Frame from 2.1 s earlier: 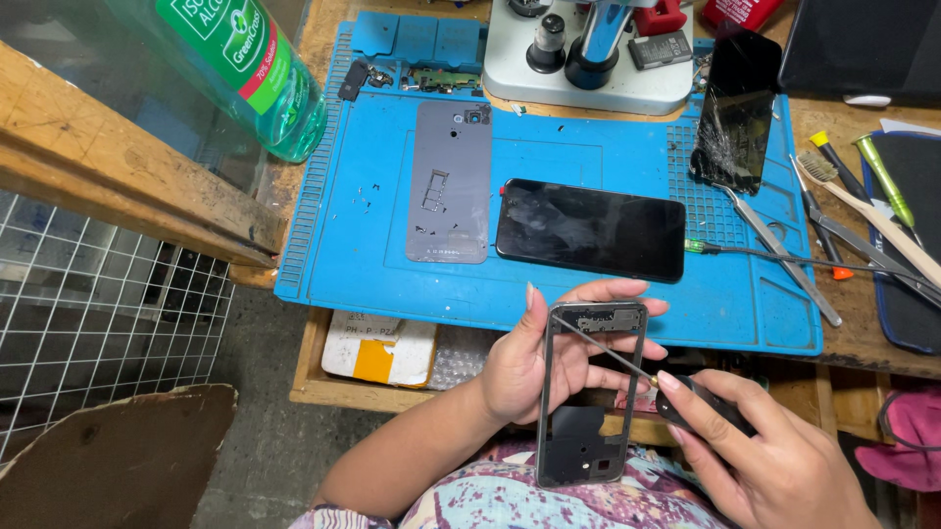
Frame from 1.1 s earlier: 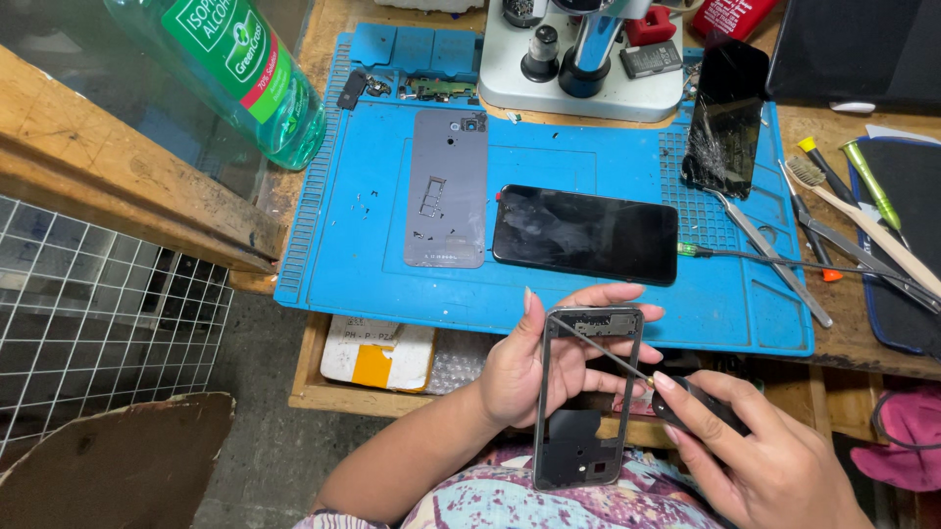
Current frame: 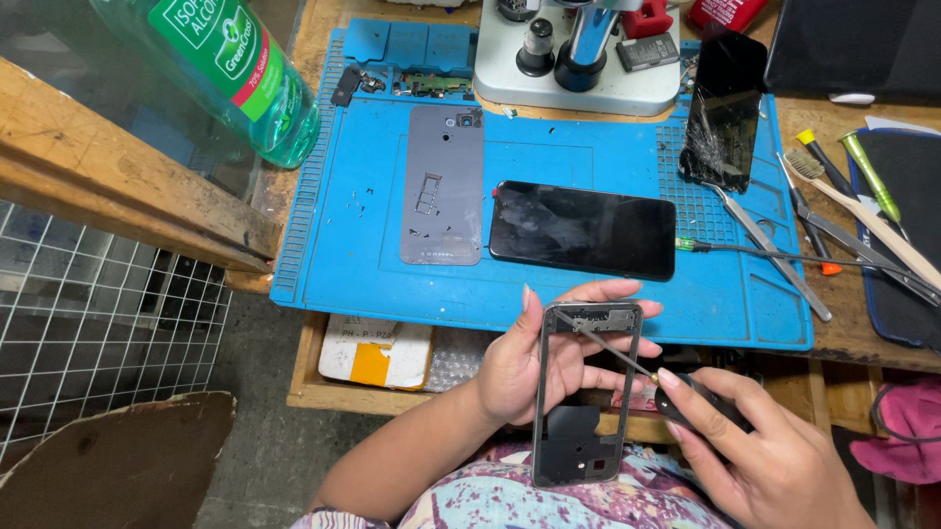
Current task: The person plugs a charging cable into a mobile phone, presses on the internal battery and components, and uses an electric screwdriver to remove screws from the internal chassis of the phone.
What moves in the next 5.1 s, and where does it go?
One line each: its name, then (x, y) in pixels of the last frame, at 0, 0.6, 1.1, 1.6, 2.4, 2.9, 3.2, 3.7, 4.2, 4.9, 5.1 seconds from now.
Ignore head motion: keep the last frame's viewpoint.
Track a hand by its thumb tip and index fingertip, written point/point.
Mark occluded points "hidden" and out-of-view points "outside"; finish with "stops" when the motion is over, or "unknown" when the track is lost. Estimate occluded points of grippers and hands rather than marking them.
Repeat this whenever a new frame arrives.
left hand: (523, 283)/(632, 285) (523, 284)/(632, 287) (526, 285)/(635, 286) (538, 297)/(632, 293) (525, 291)/(622, 285) (526, 284)/(636, 279) stops
right hand: (678, 435)/(666, 380) (677, 432)/(665, 376) (672, 430)/(663, 377) (687, 443)/(680, 388) (693, 437)/(689, 385) (677, 436)/(668, 382) (676, 429)/(665, 377) (676, 425)/(668, 371) (676, 426)/(668, 375) (677, 429)/(670, 378) (684, 435)/(677, 382)

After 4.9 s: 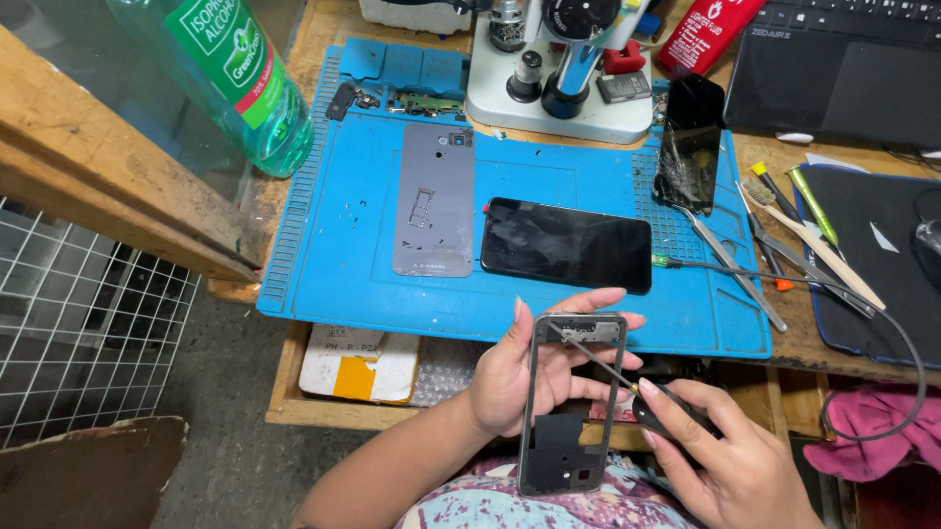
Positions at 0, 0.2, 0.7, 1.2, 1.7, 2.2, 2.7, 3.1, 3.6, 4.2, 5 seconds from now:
black phone mid-frame: (570, 406) (573, 404) (575, 406) (574, 407) (573, 405) (574, 406) (575, 406) (576, 381) (608, 370) (603, 349) (598, 345)
black electric screwdriver with long bit: (665, 410) (667, 416) (686, 419) (684, 416) (673, 416) (680, 412) (692, 418) (748, 452) (717, 427) (722, 383) (640, 408)
left hand: (514, 295)/(617, 292) (513, 295)/(617, 292) (516, 298)/(621, 295) (516, 298)/(621, 297) (514, 294)/(620, 293) (515, 296)/(621, 294) (514, 300)/(621, 295) (499, 315)/(562, 255) (532, 363)/(585, 292) (552, 346)/(585, 289) (554, 366)/(580, 282)
right hand: (653, 439)/(646, 390) (659, 445)/(653, 394) (678, 445)/(678, 393) (674, 444)/(670, 392) (660, 444)/(651, 393) (668, 441)/(662, 389) (686, 445)/(687, 392) (736, 458)/(737, 375) (727, 429)/(693, 374) (703, 406)/(720, 344) (635, 434)/(625, 378)

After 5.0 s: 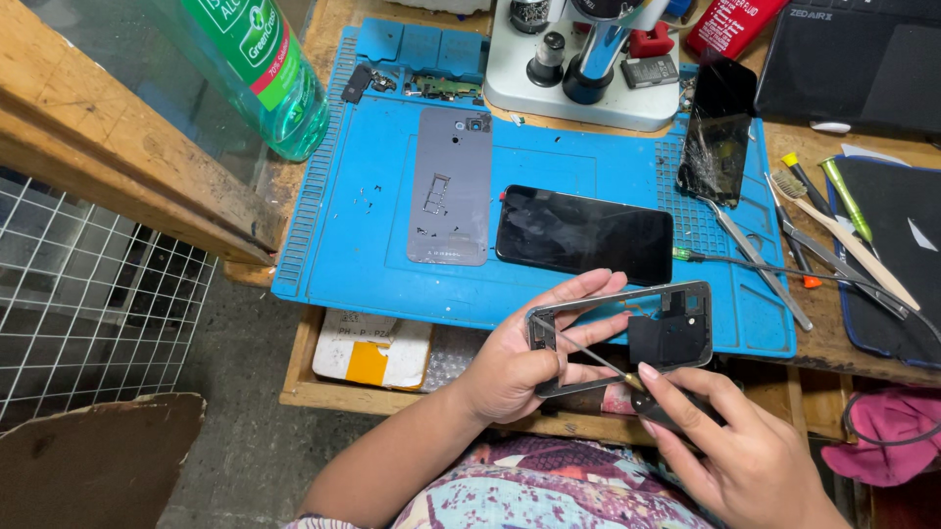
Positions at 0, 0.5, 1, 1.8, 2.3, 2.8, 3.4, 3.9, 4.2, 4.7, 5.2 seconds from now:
black electric screwdriver with long bit: (660, 404) (662, 405) (662, 409) (717, 408) stops
right hand: (654, 431)/(646, 373) (653, 430)/(649, 372) (654, 431)/(652, 371) (704, 430)/(719, 367) (691, 434)/(703, 369) (694, 433)/(707, 369) stops

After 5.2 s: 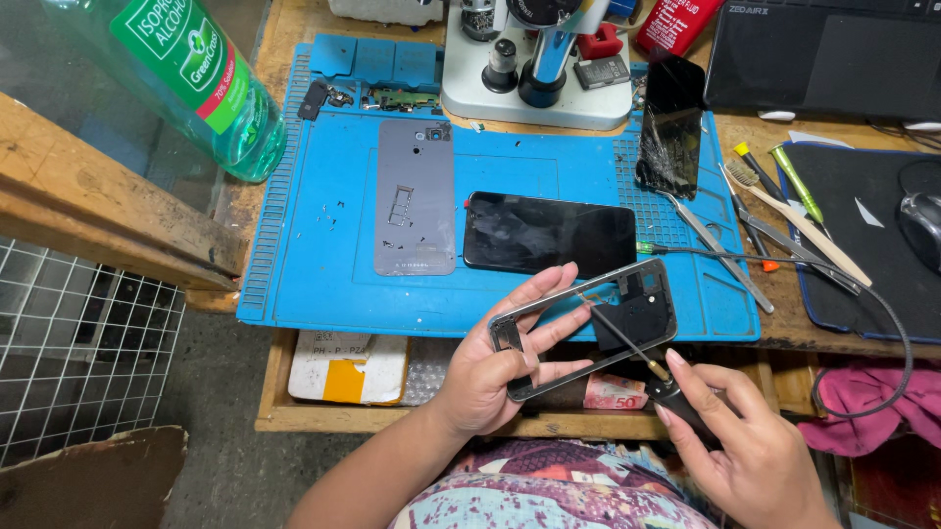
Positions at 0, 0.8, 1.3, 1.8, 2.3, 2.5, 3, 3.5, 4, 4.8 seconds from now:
black electric screwdriver with long bit: (676, 398) (688, 397) (685, 398) (681, 398) (684, 398) (689, 397) (676, 401) (677, 400) (665, 404) (734, 399)
right hand: (665, 416)/(673, 354) (676, 414)/(685, 352) (673, 415)/(681, 353) (669, 416)/(679, 354) (672, 414)/(683, 354) (675, 415)/(686, 352) (664, 418)/(673, 356) (664, 418)/(674, 355) (651, 422)/(656, 359) (715, 416)/(738, 352)

